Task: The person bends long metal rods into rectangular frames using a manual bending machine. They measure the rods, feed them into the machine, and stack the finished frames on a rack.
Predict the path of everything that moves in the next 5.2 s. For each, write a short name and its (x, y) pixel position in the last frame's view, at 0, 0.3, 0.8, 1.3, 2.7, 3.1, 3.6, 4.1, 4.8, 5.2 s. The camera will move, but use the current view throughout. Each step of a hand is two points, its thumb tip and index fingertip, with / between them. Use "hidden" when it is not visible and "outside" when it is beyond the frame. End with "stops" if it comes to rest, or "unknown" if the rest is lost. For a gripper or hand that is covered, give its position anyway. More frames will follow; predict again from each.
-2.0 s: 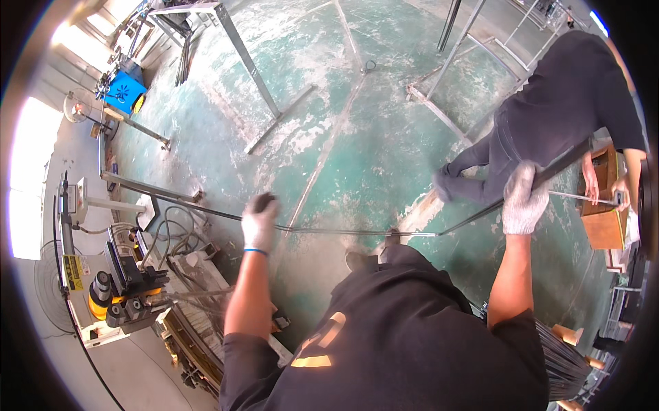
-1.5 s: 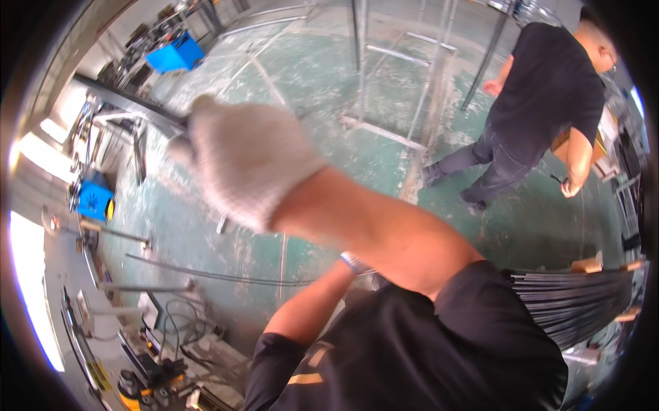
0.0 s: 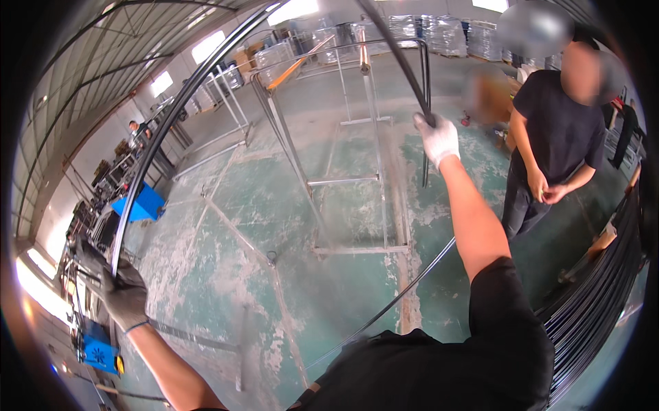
U-shaped bent black metal rod: (420, 98) (379, 89) (431, 155) (444, 312) outside outside outside outside outside (166, 369)
U-shaped bent black metal rod: (423, 98) (386, 92) (462, 164) (454, 322) outside outside outside outside outside outside
left hand: (104, 267)/(109, 255) (149, 253)/(154, 247) (168, 166)/(176, 165) (289, 193)/(292, 200) (348, 319)/(350, 326) (390, 321)/(391, 328) (320, 364)/(318, 367) (231, 348)/(234, 354) (155, 274)/(157, 276) (153, 258)/(158, 260)
right hand: (416, 118)/(422, 125) (378, 93)/(389, 97) (446, 165)/(448, 170) (507, 296)/(506, 291) outside outside outside outside outside (168, 383)/(182, 382)

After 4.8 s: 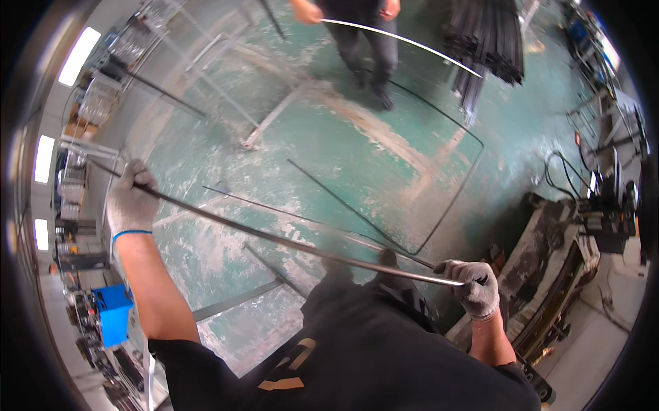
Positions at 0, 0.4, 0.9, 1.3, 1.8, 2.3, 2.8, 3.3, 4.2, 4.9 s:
U-shaped bent black metal rod: (432, 267) (257, 232) (140, 168) (127, 165) (113, 141) (94, 181) (76, 219) (79, 277) (100, 351) (126, 389)
left hand: (132, 160)/(136, 159) (122, 167)/(128, 162) (85, 147)/(93, 138) (133, 175)/(133, 171) (153, 180)/(155, 182) (144, 176)/(145, 178) (133, 223)/(134, 225) (130, 280)/(133, 281) (118, 396)/(118, 395) outside
right hand: (461, 290)/(461, 297) (238, 245)/(254, 250) (112, 177)/(120, 180) (77, 145)/(81, 147) (54, 132)/(57, 135) (44, 191)/(44, 192) (39, 238)/(41, 241) unknown

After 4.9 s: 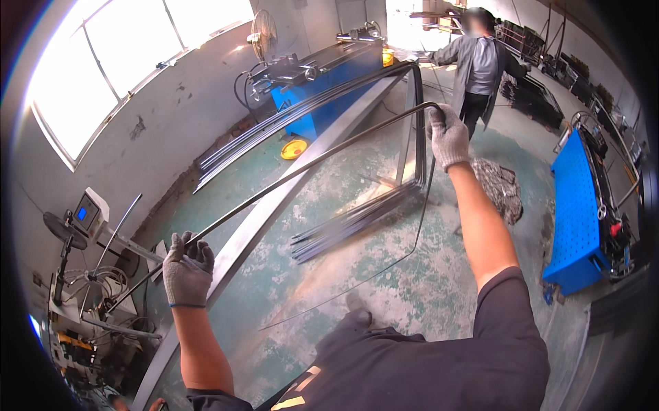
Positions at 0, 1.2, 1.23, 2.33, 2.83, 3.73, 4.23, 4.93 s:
U-shaped bent black metal rod: (428, 190) (416, 99) (416, 99) hidden hidden hidden hidden hidden
left hand: (174, 235)/(187, 235) (273, 170)/(269, 172) (273, 191)/(269, 192) outside outside unknown
right hand: (431, 109)/(431, 111) (402, 111)/(407, 106) (400, 121)/(405, 116) (226, 410)/(226, 405) outside outside outside (162, 399)/(163, 398)

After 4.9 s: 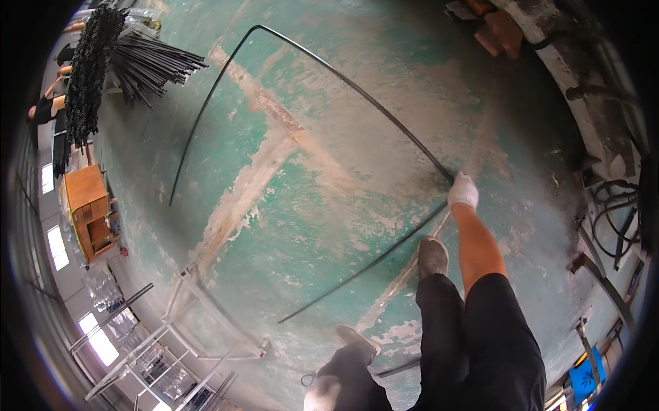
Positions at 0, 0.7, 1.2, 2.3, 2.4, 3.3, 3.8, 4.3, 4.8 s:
U-shaped bent black metal rod: (362, 92) outside hidden hidden hidden (124, 400) (72, 362) stops
left hand: (338, 384)/(337, 378) outside unknown
right hand: (458, 183)/(458, 177) outside unknown

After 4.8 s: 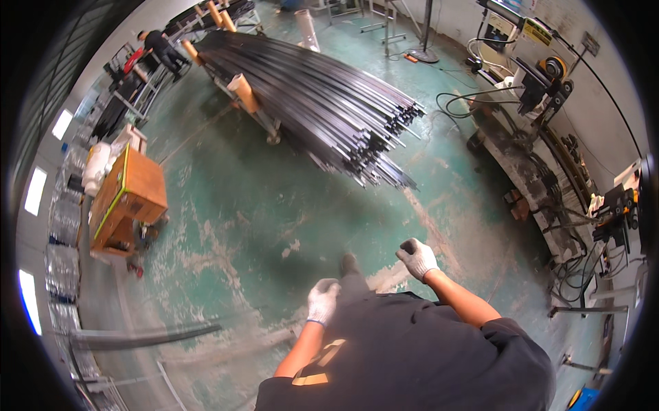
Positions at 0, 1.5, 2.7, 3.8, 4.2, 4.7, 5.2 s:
bunch of long straight black metal rods: hidden (311, 71) (312, 75) (307, 72) (305, 75) (300, 71) (317, 58)
left hand: (336, 286)/(337, 282) (338, 158)/(337, 159) (339, 173)/(337, 174) (346, 171)/(343, 171) (343, 167)/(341, 167) (336, 168)/(334, 169) (346, 105)/(348, 112)
right hand: (399, 253)/(405, 248) (377, 115)/(383, 112) (369, 105)/(374, 110) (366, 105)/(371, 109) (367, 101)/(370, 107) (360, 92)/(363, 98) (446, 162)/(457, 167)

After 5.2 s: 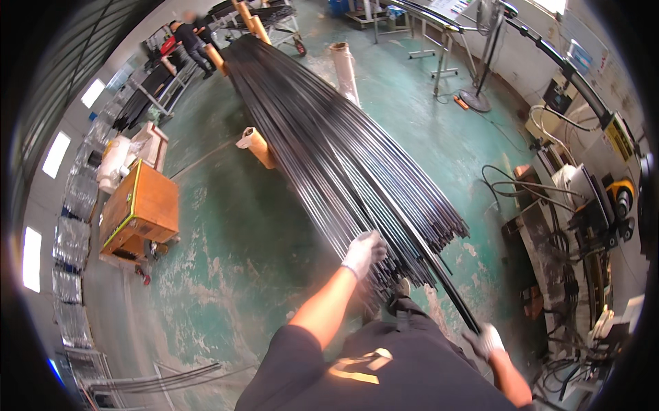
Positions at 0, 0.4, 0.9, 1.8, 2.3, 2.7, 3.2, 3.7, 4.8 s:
bunch of long straight black metal rods: (345, 164) (385, 209) (479, 289) (570, 312) (589, 345) (603, 318) (623, 279) (615, 298) (613, 308)
left hand: (374, 232)/(376, 235) (377, 216)/(387, 222) (485, 284)/(485, 291) (549, 264)/(551, 270) (585, 273)/(584, 272) (610, 279)/(608, 279) (618, 249)/(619, 252) stops
right hand: (465, 335)/(475, 337) outside (535, 401)/(538, 400) unknown

